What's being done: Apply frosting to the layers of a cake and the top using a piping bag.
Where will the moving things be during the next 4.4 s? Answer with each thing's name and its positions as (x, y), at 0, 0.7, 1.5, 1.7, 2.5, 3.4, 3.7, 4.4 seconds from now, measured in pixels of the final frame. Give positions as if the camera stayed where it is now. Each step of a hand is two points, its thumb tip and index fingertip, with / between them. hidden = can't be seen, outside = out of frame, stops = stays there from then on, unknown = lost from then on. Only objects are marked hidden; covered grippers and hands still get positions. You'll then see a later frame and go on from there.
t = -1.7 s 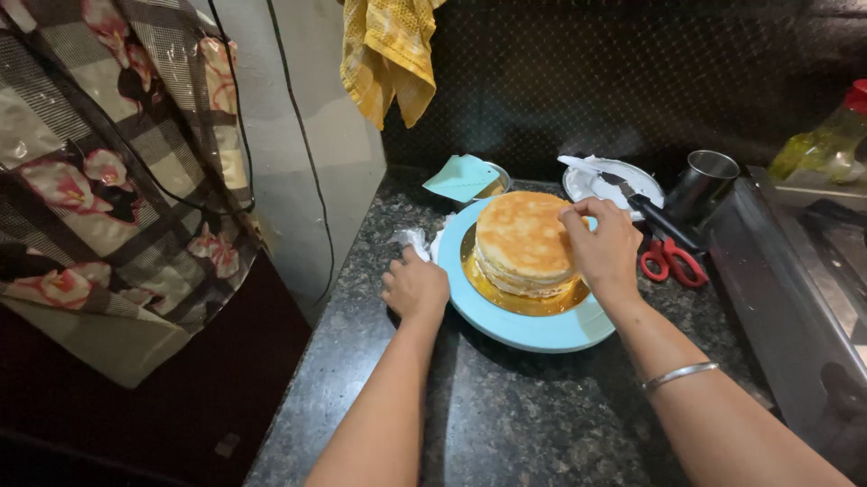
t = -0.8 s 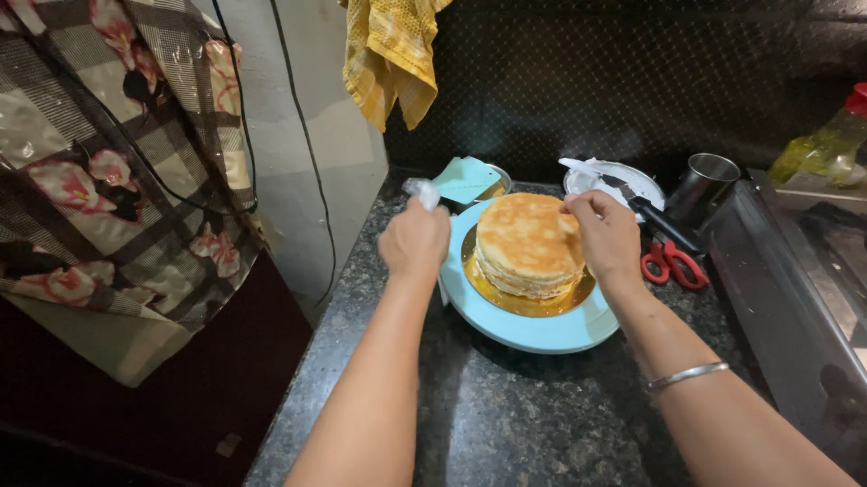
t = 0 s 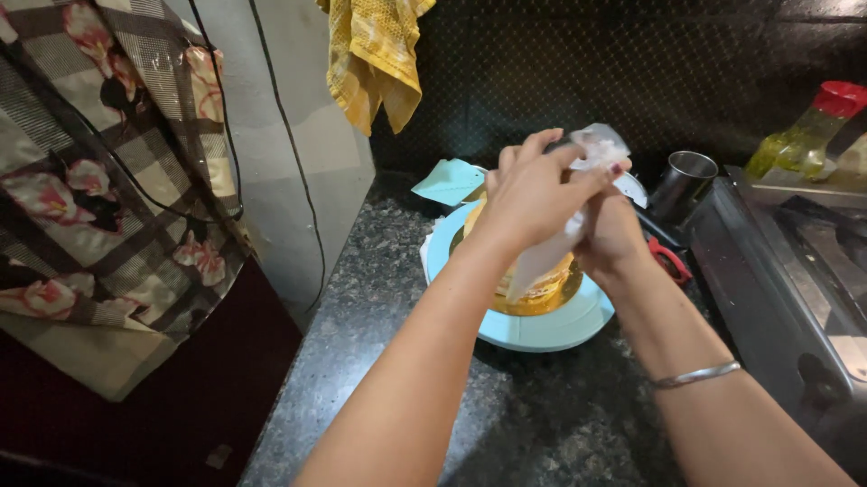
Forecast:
white piping bag: (553, 243) (652, 254) (661, 279) (658, 280) (646, 287) (637, 286) (632, 292) (631, 278)
left hand: (612, 175)/(585, 155) (463, 226)/(458, 218) (467, 237)/(456, 232) (465, 233)/(454, 228) (466, 223)/(451, 228) (459, 217)/(441, 231) (458, 215)/(444, 225) (472, 186)/(456, 200)
right hand: (581, 167)/(555, 163) (696, 220)/(686, 228) (712, 248)/(697, 261) (706, 250)/(692, 264) (695, 253)/(680, 270) (688, 249)/(674, 268) (678, 253)/(665, 272) (677, 238)/(665, 253)

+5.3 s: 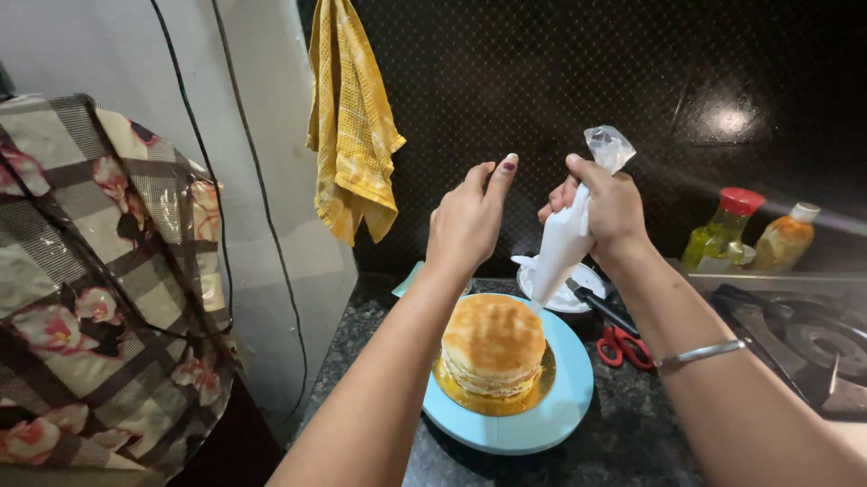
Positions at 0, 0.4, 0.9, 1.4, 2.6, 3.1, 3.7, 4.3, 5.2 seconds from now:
white piping bag: (569, 233) (576, 252) (587, 295) (610, 349) (597, 365) (587, 364) (610, 347) (614, 366) (605, 365)
left hand: (508, 161)/(490, 166) (511, 192)/(498, 200) (511, 248)/(501, 253) (479, 297)/(469, 299) (430, 312)/(431, 311) (435, 310)/(435, 309) (443, 323)/(445, 323) stops
right hand: (575, 156)/(573, 194) (589, 181)/(586, 217) (603, 232)/(600, 261) (637, 301)/(633, 320) (635, 325)/(627, 345) (623, 324)/(619, 342) (651, 306)/(645, 331) (660, 337)/(657, 359) (648, 331)/(641, 354)

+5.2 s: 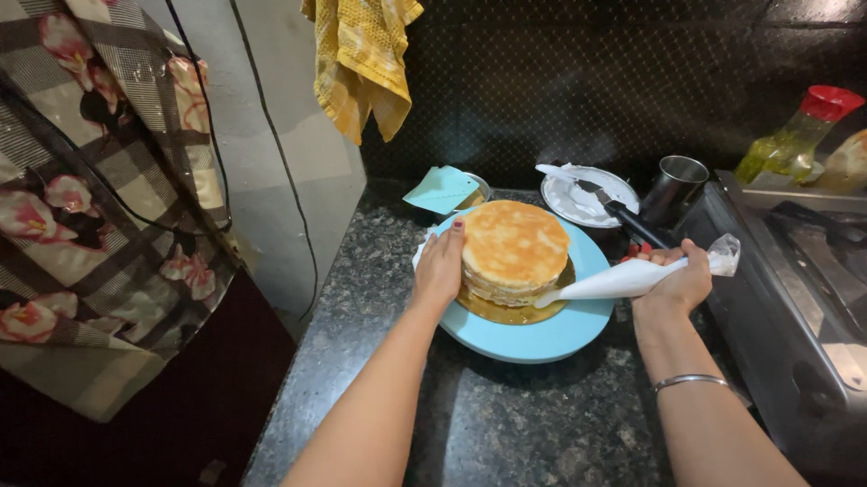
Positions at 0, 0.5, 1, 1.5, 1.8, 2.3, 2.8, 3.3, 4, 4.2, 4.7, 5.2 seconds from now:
left hand: (456, 225)/(461, 232) (461, 206)/(458, 205) (450, 204)/(440, 213) (451, 205)/(424, 224) (439, 195)/(419, 214) (445, 198)/(422, 222) (441, 196)/(420, 225) (442, 193)/(427, 224) (446, 196)/(433, 227) (446, 197)/(429, 223) (454, 196)/(427, 223) (453, 200)/(419, 223)
right hand: (690, 243)/(678, 267) (688, 239)/(677, 259) (686, 235)/(678, 251) (683, 234)/(682, 231) (685, 232)/(678, 234) (683, 230)/(677, 246) (684, 229)/(676, 240) (687, 231)/(676, 251) (683, 234)/(673, 254) (683, 234)/(672, 256) (682, 232)/(674, 247) (689, 236)/(685, 234)

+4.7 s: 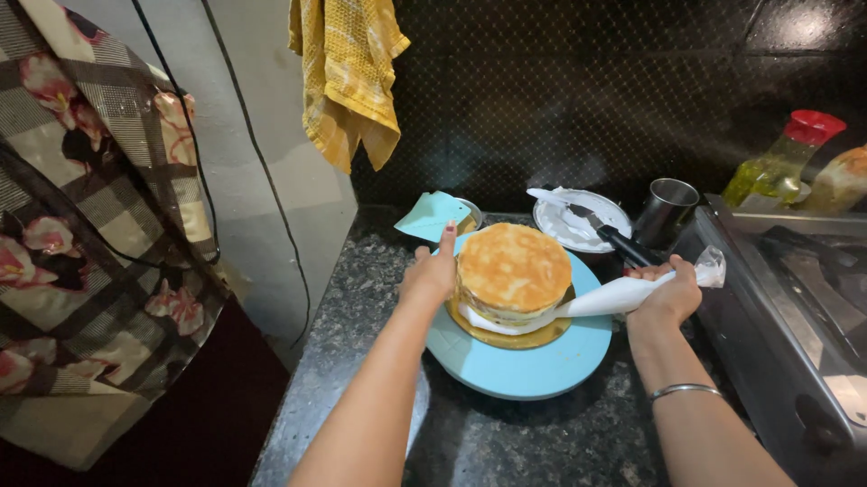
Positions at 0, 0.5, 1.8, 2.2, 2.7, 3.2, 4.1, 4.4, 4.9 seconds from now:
left hand: (449, 225)/(422, 251) (447, 229)/(414, 251) (446, 236)/(400, 251) (445, 239)/(404, 256) (440, 232)/(399, 243) (442, 235)/(402, 247) (447, 238)/(412, 241) (445, 230)/(414, 235) (443, 243)/(404, 250)
right hand: (677, 257)/(670, 271) (684, 261)/(680, 259) (693, 260)/(686, 274) (692, 261)/(687, 277) (697, 263)/(691, 263) (695, 262)/(691, 277) (694, 262)/(689, 263) (694, 263)/(689, 259) (690, 258)/(688, 271)

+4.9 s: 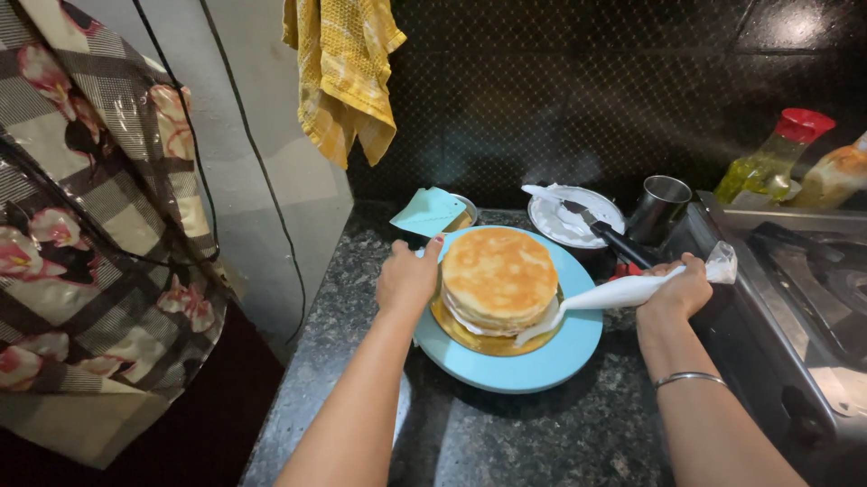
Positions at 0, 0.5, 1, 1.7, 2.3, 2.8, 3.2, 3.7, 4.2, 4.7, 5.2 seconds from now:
right hand: (687, 254)/(684, 267) (690, 255)/(686, 261) (685, 250)/(681, 270) (686, 246)/(677, 254) (685, 246)/(674, 256) (681, 250)/(673, 265) (679, 248)/(668, 261) (682, 247)/(672, 259) (685, 247)/(681, 265) stops

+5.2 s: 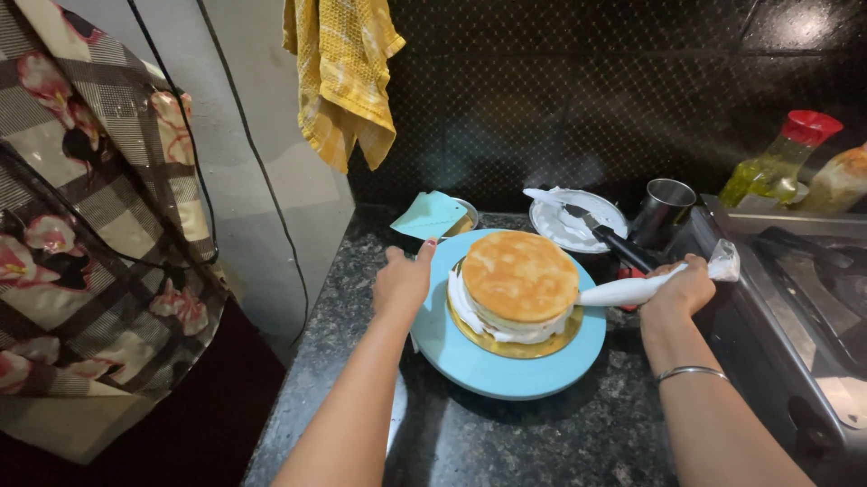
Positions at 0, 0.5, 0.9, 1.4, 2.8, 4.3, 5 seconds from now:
white piping bag: (633, 291) (632, 291) (630, 290) (629, 290) (650, 236) (664, 34) (635, 16)
left hand: (432, 242)/(396, 254) (429, 245)/(386, 258) (427, 242)/(386, 255) (431, 245)/(385, 259) (463, 190)/(424, 197) (654, 101)/(614, 67) (631, 84)/(587, 43)
right hand: (692, 254)/(685, 268) (691, 254)/(681, 263) (687, 253)/(683, 267) (686, 252)/(679, 263) (709, 167)/(699, 196) outside/(655, 9) outside

